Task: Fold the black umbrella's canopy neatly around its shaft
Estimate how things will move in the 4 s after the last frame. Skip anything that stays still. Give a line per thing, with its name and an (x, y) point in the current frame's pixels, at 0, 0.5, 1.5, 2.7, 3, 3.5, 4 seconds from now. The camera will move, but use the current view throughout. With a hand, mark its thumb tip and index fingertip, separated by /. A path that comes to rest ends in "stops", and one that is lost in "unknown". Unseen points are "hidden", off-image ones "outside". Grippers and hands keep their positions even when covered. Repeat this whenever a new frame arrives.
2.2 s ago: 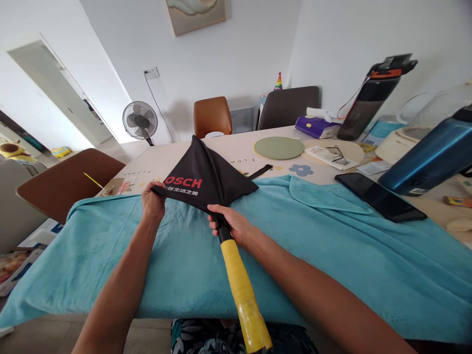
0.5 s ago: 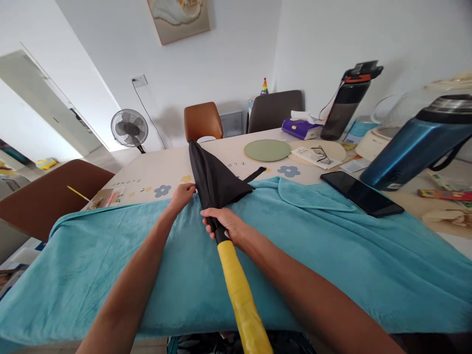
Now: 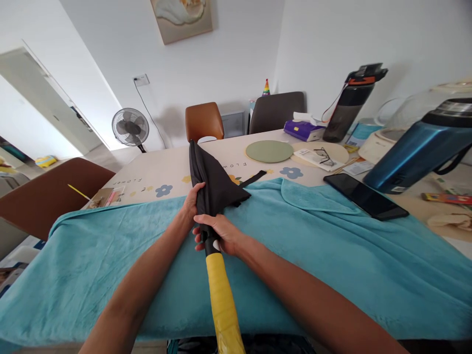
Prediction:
right hand: (196, 218)/(197, 224) (196, 220)/(201, 224) (197, 220)/(201, 218) stops

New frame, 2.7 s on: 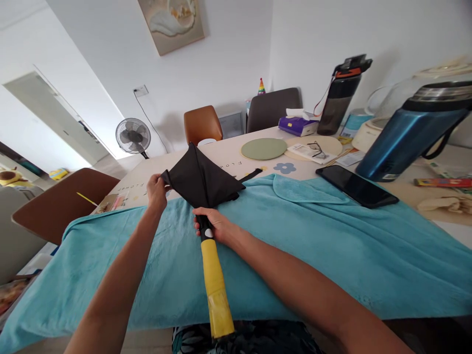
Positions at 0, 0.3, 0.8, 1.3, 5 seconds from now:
black umbrella with yellow handle: (203, 201) (204, 201) (202, 201) (201, 202) (211, 196)
left hand: (167, 178)/(167, 177) (163, 189)/(162, 190) (163, 188)/(163, 185) (192, 229)/(193, 228) unknown
right hand: (193, 212)/(195, 215) (193, 210)/(198, 214) (195, 211)/(197, 213) (194, 211)/(197, 214) (201, 206)/(204, 209)

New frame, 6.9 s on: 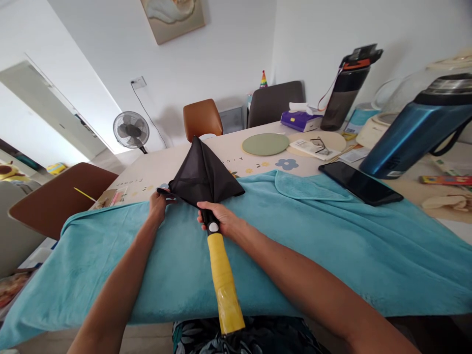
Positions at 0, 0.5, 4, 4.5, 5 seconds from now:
left hand: (169, 191)/(169, 191) (159, 194)/(161, 189) (201, 178)/(208, 180) unknown

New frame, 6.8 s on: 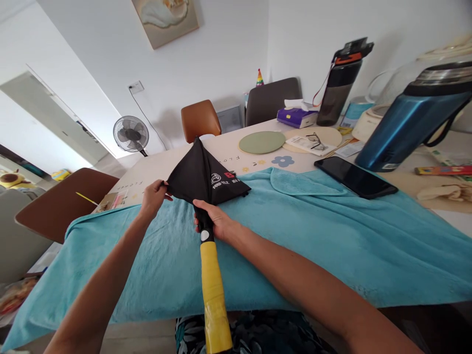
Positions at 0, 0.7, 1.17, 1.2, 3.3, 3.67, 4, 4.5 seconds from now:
left hand: (166, 188)/(170, 186) (160, 176)/(158, 179) (161, 181)/(159, 182) (162, 182)/(159, 182) (206, 201)/(209, 201) (199, 179)/(202, 185) (205, 178)/(211, 183) (197, 178)/(208, 187)
right hand: (194, 201)/(198, 209) (193, 205)/(196, 209) (194, 210)/(197, 210) (194, 210)/(196, 211) (203, 189)/(201, 199) (197, 198)/(199, 206) (194, 203)/(196, 210) (195, 198)/(192, 210)

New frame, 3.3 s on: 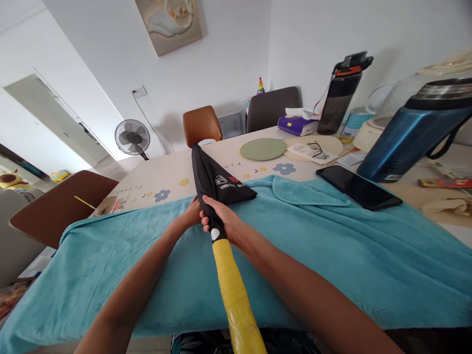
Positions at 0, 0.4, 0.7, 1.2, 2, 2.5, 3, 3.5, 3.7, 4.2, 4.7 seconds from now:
black umbrella with yellow handle: (209, 199) (205, 202) (203, 205) (200, 204) (205, 203) stops
left hand: (206, 207)/(209, 208) (199, 185)/(203, 191) (206, 184)/(211, 189) (198, 184)/(209, 193) (196, 184)/(197, 177) (197, 182)/(199, 175) (234, 188)/(240, 189) (196, 174)/(203, 164) (173, 183)/(179, 180) (163, 202)/(166, 198) (160, 203)/(158, 202)
right hand: (204, 196)/(202, 207) (197, 205)/(199, 213) (194, 210)/(196, 218) (196, 205)/(192, 217) (195, 216)/(198, 217) (197, 215)/(198, 217) (197, 215)/(199, 215) (196, 213)/(199, 216) stops

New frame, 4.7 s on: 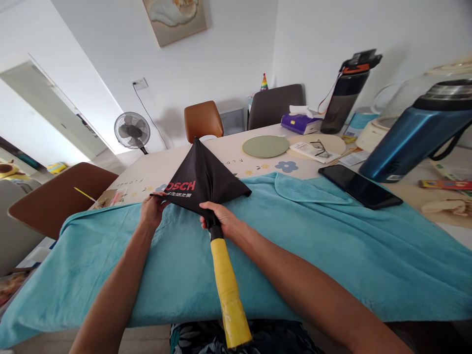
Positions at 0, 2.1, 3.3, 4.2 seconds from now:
left hand: (162, 197)/(161, 195) (205, 201)/(205, 204) (227, 172)/(232, 169) (160, 186)/(161, 183)

